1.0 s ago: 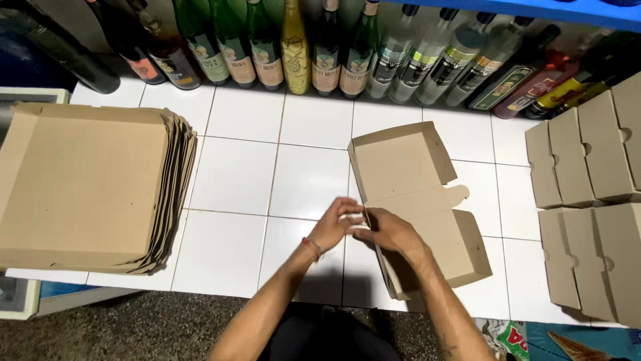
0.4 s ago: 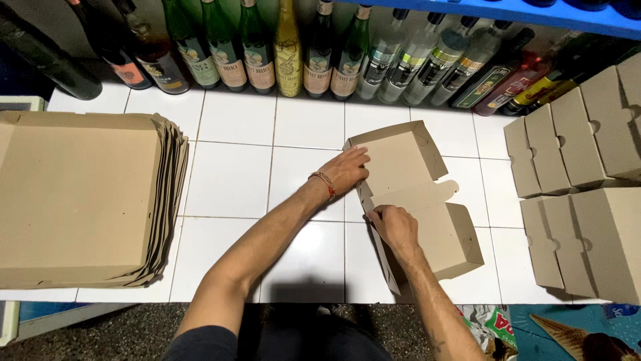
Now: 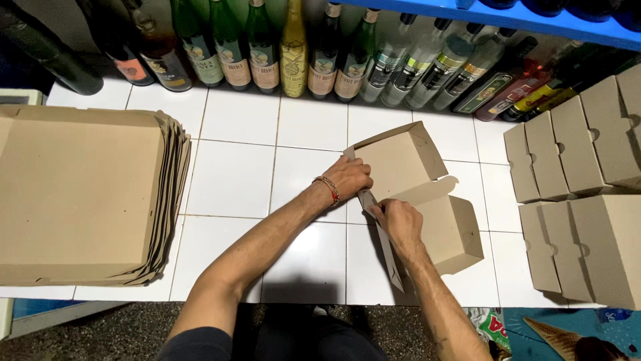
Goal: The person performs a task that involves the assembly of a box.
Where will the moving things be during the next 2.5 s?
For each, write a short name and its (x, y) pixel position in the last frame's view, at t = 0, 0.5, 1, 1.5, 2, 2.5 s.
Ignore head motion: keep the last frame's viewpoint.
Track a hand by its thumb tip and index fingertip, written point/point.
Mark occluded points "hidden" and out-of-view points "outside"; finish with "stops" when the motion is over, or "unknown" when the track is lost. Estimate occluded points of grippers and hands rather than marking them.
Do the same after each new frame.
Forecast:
small brown cardboard box: (411, 205) (407, 192) (404, 188) (404, 189) (385, 203) (379, 203)
left hand: (364, 184)/(364, 189) (369, 199)/(368, 197) (359, 200)/(360, 198) (355, 200)/(356, 199) (338, 181)/(337, 177) (394, 169)/(406, 165)
right hand: (374, 207)/(380, 210) (371, 203)/(378, 206) (365, 207)/(378, 212) (368, 214)/(368, 209) (381, 224)/(377, 211) (423, 179)/(427, 191)

